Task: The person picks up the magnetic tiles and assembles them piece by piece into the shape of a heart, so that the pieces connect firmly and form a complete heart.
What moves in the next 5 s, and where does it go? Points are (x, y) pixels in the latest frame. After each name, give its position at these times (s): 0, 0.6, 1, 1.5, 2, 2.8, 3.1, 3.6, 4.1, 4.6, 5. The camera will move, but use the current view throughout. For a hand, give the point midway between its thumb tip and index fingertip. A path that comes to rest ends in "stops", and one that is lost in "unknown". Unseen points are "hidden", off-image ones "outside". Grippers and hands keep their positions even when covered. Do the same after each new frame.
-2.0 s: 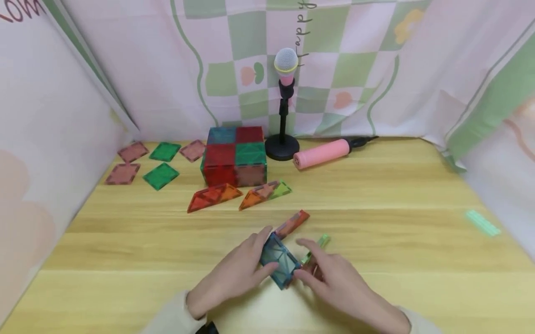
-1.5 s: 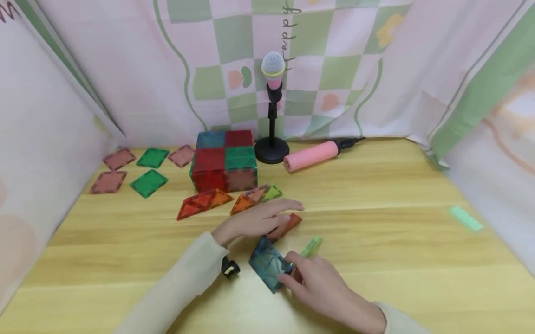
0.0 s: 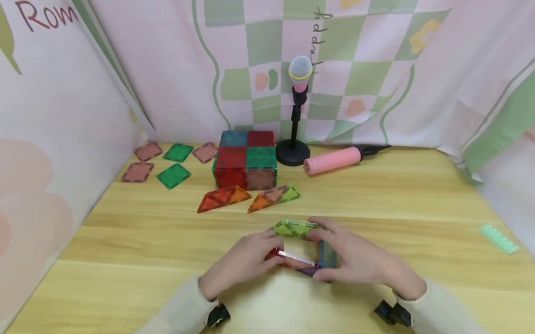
green square magnetic tile: (174, 175) (174, 175) (174, 175) (179, 172) (178, 177) (288, 226) (304, 241) (296, 240) stops
left hand: (294, 258) (288, 262) (218, 208) (190, 174) (188, 179) (300, 227) (319, 244) (287, 219) (179, 176) (153, 172) (154, 174)

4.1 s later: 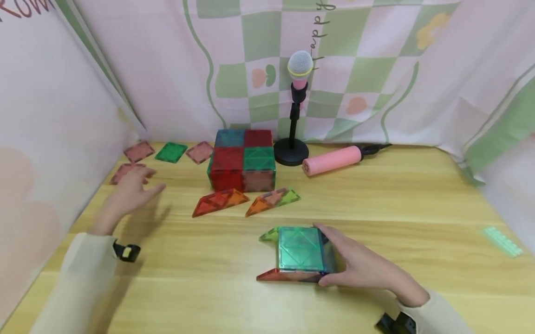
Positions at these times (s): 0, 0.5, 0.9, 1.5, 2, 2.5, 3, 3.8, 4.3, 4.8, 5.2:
blue, red and lime magnetic tile assembly: (304, 261) (303, 262) (303, 263) (303, 261) (303, 261) (304, 262) (318, 252) (382, 212) (386, 204) (381, 203) (381, 202)
green square magnetic tile: (300, 249) (300, 249) (300, 249) (299, 250) (300, 249) (301, 249) (319, 241) (387, 200) (391, 192) stops
pink square magnetic tile: (125, 172) (133, 170) (136, 172) (152, 193) (222, 231) (269, 252) (286, 245) (356, 204) (360, 196) (356, 197) (355, 197)
left hand: (171, 180) (143, 174) (144, 177) (164, 194) (235, 230) (282, 253) (302, 242) (368, 203) (370, 198) (292, 185) (277, 203)

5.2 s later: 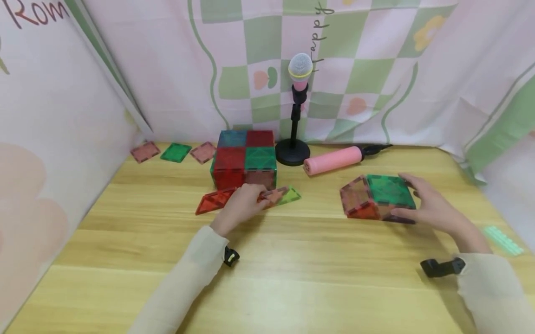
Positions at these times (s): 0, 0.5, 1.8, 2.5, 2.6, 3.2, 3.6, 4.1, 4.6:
orange, pink and lime trapezoid of tiles: (277, 198) (284, 206) (304, 243) (307, 239) (307, 239) (307, 240) (308, 244) (308, 246) (307, 253)
pink square magnetic tile: (204, 152) (204, 152) (204, 152) (204, 152) (204, 152) (207, 154) (203, 162) (182, 152) (226, 176)
left hand: (278, 202) (286, 210) (261, 207) (209, 149) (211, 149) (214, 165) (210, 168) (189, 161) (233, 184)
right hand: (407, 192) (388, 194) (325, 244) (325, 245) (324, 245) (325, 247) (326, 249) (326, 250) (327, 254)

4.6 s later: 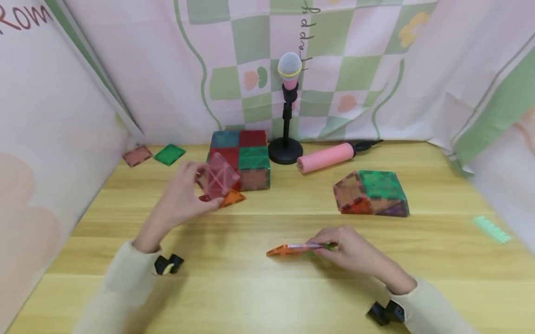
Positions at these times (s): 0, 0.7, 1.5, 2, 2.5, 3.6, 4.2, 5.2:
orange, pink and lime trapezoid of tiles: (299, 249) (300, 252) (297, 253) (295, 259) (292, 260) (295, 262) stops
pink square magnetic tile: (218, 176) (275, 239) (268, 236) (267, 241) stops
red and orange trapezoid of tiles: (224, 198) (224, 198) (224, 198) (224, 198) (224, 198) (215, 201) (291, 208) (288, 225)
left hand: (226, 184) (282, 242) (277, 239) (278, 243) stops
right hand: (321, 249) (319, 254) (317, 254) (315, 261) (309, 256) (239, 194) (313, 207) (307, 224)

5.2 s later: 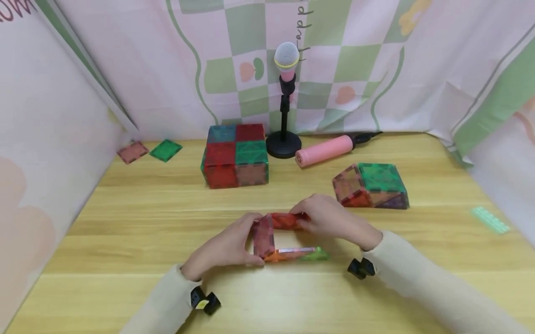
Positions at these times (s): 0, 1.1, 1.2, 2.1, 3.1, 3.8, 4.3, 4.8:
orange, pink and lime trapezoid of tiles: (295, 254) (311, 234) (312, 233) (281, 207) (278, 209) stops
pink square magnetic tile: (263, 237) (284, 260) (289, 259) (304, 226) stops
red and orange trapezoid of tiles: (286, 221) (272, 228) (273, 227) (279, 243) stops
green square magnetic tile: (166, 150) (166, 150) (166, 150) (166, 150) (166, 150) (170, 148) (174, 161) (191, 177)
left hand: (276, 239) (279, 242) (276, 228) (281, 241) (198, 176) (179, 154) (180, 168) (201, 181)
right hand: (305, 220) (309, 256) (316, 252) (300, 215) (301, 222) (301, 222) (302, 221) (303, 218)

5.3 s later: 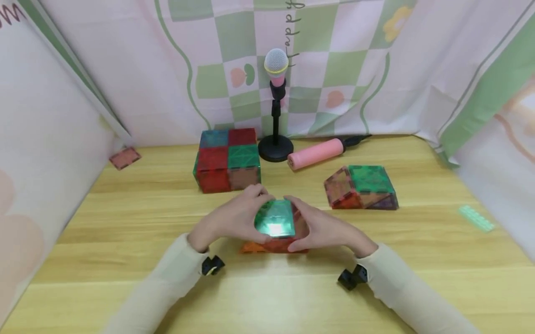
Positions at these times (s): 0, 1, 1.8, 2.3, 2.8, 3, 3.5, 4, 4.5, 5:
orange, pink and lime trapezoid of tiles: (262, 213) (248, 215) (249, 214) (248, 215) (248, 215) (248, 215) (248, 216) (248, 215) hidden hidden
pink square magnetic tile: (125, 158) (125, 158) (127, 157) (137, 175) (156, 195) (161, 195) (164, 196) (197, 215) (245, 227) (243, 228)
left hand: (282, 220) (170, 172) (152, 164) (160, 187) (177, 211) (175, 197) (175, 201) (213, 216) (261, 227) (260, 228)

